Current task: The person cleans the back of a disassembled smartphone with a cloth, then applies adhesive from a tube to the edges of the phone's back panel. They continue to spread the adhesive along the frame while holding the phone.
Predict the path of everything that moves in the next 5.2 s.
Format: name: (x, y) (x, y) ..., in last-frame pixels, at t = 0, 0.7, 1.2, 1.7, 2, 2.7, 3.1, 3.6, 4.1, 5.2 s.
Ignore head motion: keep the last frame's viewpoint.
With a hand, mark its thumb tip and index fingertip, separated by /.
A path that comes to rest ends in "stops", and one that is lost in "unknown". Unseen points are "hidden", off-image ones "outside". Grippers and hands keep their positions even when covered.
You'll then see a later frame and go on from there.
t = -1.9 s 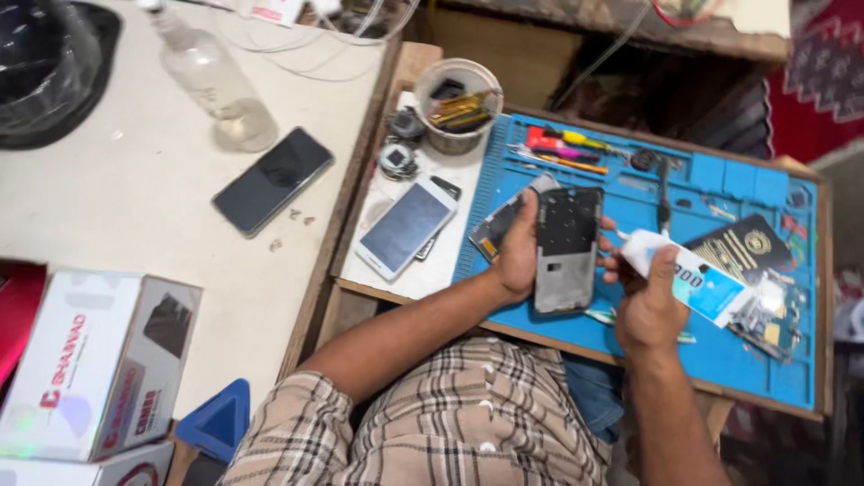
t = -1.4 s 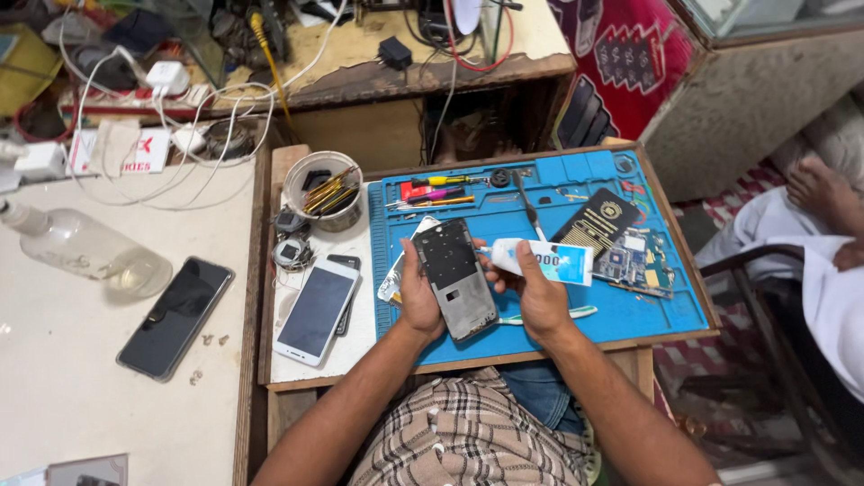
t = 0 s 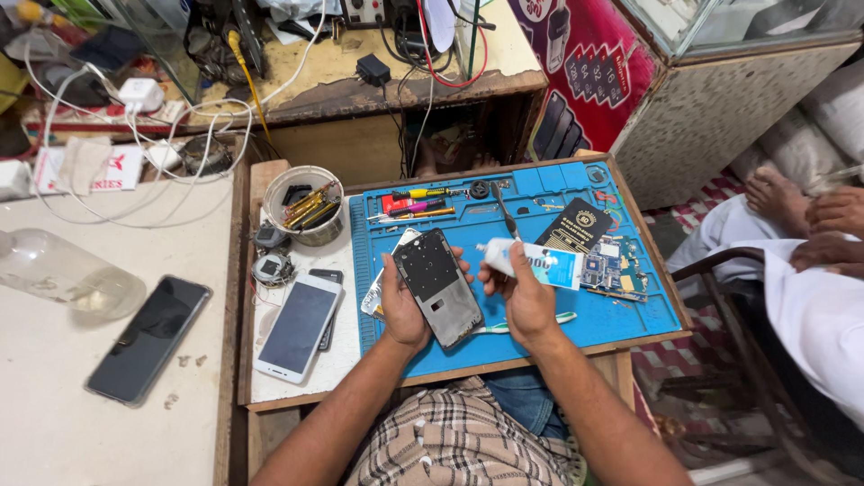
white and blue glue tube: (535, 262) (496, 277) (464, 281) (462, 282) (463, 281) (463, 285) (455, 290) (464, 286) (454, 292) (449, 283)
left hand: (379, 252)/(451, 247) (386, 252)/(441, 249) (392, 252)/(430, 250) (388, 253)/(429, 250) (390, 253)/(432, 252) (390, 253)/(432, 249) (393, 252)/(435, 253) stops
right hand: (522, 243)/(488, 253) (472, 256)/(451, 252) (440, 259)/(433, 260) (438, 259)/(434, 264) (437, 260)/(433, 259) (438, 260)/(434, 257) (431, 263)/(433, 269) (438, 261)/(435, 258) (427, 268)/(434, 282) (419, 259)/(428, 257)

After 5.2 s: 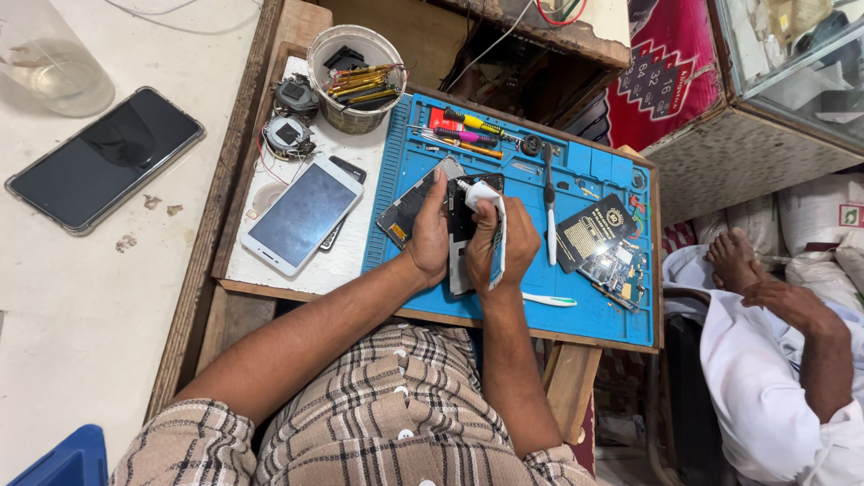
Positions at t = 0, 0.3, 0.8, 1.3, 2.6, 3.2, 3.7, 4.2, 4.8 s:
black and gray phone frame: (467, 234) (469, 233) (469, 233) (473, 237) (474, 251) (486, 268) stops
white and blue glue tube: (497, 234) (499, 233) (499, 236) (517, 240) (611, 270) (593, 270) (600, 270) (584, 271) (587, 273)
left hand: (436, 174)/(483, 197) (437, 177)/(480, 196) (439, 175)/(482, 202) (438, 170)/(490, 196) (435, 181)/(504, 218) (452, 191)/(512, 216) (455, 189)/(517, 222) (454, 188)/(515, 218) (452, 193)/(512, 217)
right hand: (479, 197)/(482, 197) (480, 198)/(481, 200) (477, 200)/(479, 203) (505, 211)/(487, 214) (607, 244)/(571, 241) (577, 250)/(555, 251) (579, 256)/(565, 259) (579, 267)/(569, 249) (585, 249)/(560, 228)

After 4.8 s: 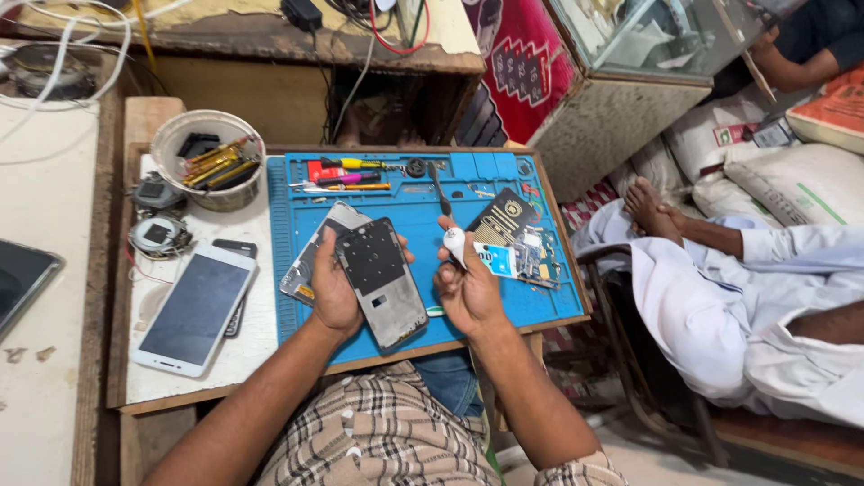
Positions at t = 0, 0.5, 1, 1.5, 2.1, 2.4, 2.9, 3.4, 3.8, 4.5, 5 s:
black and gray phone frame: (382, 283) (381, 282) (385, 281) (387, 284) (397, 289) (405, 293) (397, 292) (399, 296) stops
white and blue glue tube: (482, 255) (493, 253) (490, 258) (482, 257) (471, 255) (476, 252) (469, 272) (460, 278) stops
left hand: (325, 226)/(392, 229) (326, 226)/(390, 224) (333, 227)/(399, 232) (341, 231)/(398, 229) (351, 248)/(411, 232) (362, 242)/(418, 237) (350, 236)/(415, 245) (354, 238)/(411, 255) (357, 240)/(410, 257) (357, 241)/(412, 262) (357, 241)/(415, 263)
right hand: (471, 234)/(445, 223) (471, 233)/(460, 228) (481, 237)/(446, 236) (479, 238)/(434, 261) (468, 236)/(444, 273) (472, 232)/(443, 260) (441, 239)/(441, 248) (430, 249)/(432, 250) (427, 250)/(433, 254) (430, 243)/(444, 254) (429, 242)/(444, 256)

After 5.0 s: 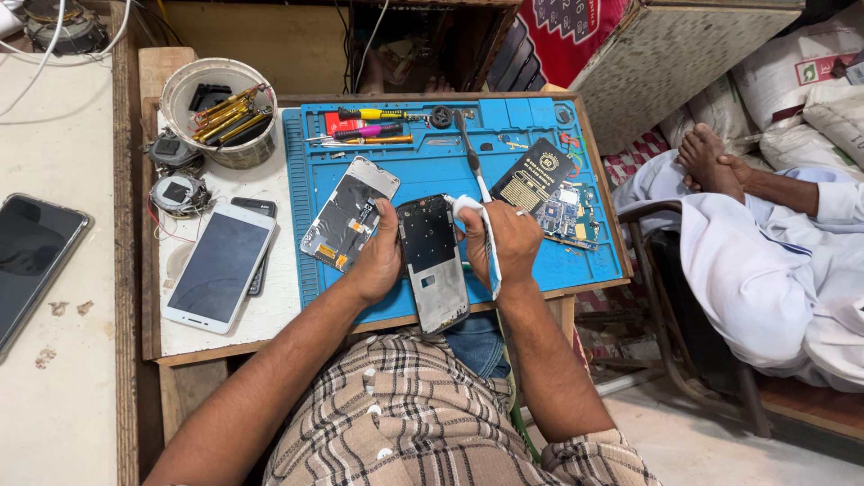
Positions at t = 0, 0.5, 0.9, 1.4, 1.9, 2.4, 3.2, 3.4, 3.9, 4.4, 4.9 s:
black and gray phone frame: (433, 263) (434, 262) (436, 264) (442, 261) (449, 250) (438, 212) (432, 274) (431, 275) (428, 251) (417, 217) (418, 222)
white and blue glue tube: (487, 243) (487, 242) (493, 242) (490, 242) (491, 242) (549, 209) (530, 212) (528, 218) (563, 214) (428, 290) (432, 281)
left hand: (384, 204)/(445, 227) (385, 202)/(444, 225) (384, 204)/(448, 218) (390, 212)/(442, 207) (410, 228)/(447, 198) (390, 223)/(402, 169) (412, 217)/(465, 256) (421, 223)/(467, 262) (409, 209)/(462, 230) (386, 192)/(421, 220) (387, 196)/(417, 219)
right hand: (461, 206)/(477, 220) (460, 206)/(475, 220) (466, 204)/(478, 216) (464, 203)/(478, 220) (467, 205)/(480, 221) (539, 184)/(501, 189) (516, 193)/(476, 199) (512, 198)/(474, 202) (559, 189)/(524, 202) (382, 268)/(391, 257) (386, 263)/(403, 252)

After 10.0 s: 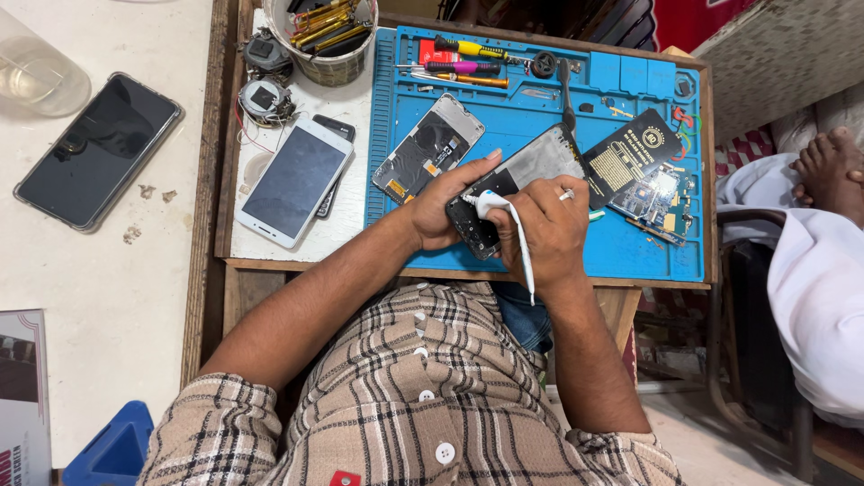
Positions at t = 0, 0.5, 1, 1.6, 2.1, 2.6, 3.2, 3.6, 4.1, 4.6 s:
white and blue glue tube: (520, 239) (514, 241) (526, 235) (535, 232) (530, 234) (519, 237) (587, 221) (527, 237) stops
left hand: (494, 152)/(520, 184) (491, 153)/(516, 183) (491, 151)/(518, 191) (491, 154)/(516, 190) (490, 155)/(513, 190) (491, 155)/(514, 188) (488, 145)/(543, 183) (490, 149)/(517, 188) stops
right hand: (485, 207)/(501, 206) (479, 209)/(496, 206) (495, 200)/(509, 201) (503, 193)/(518, 196) (502, 196)/(517, 200) (493, 203)/(506, 204) (561, 183)/(558, 181) (494, 206)/(508, 200) (490, 207)/(501, 199) (490, 206)/(500, 201)

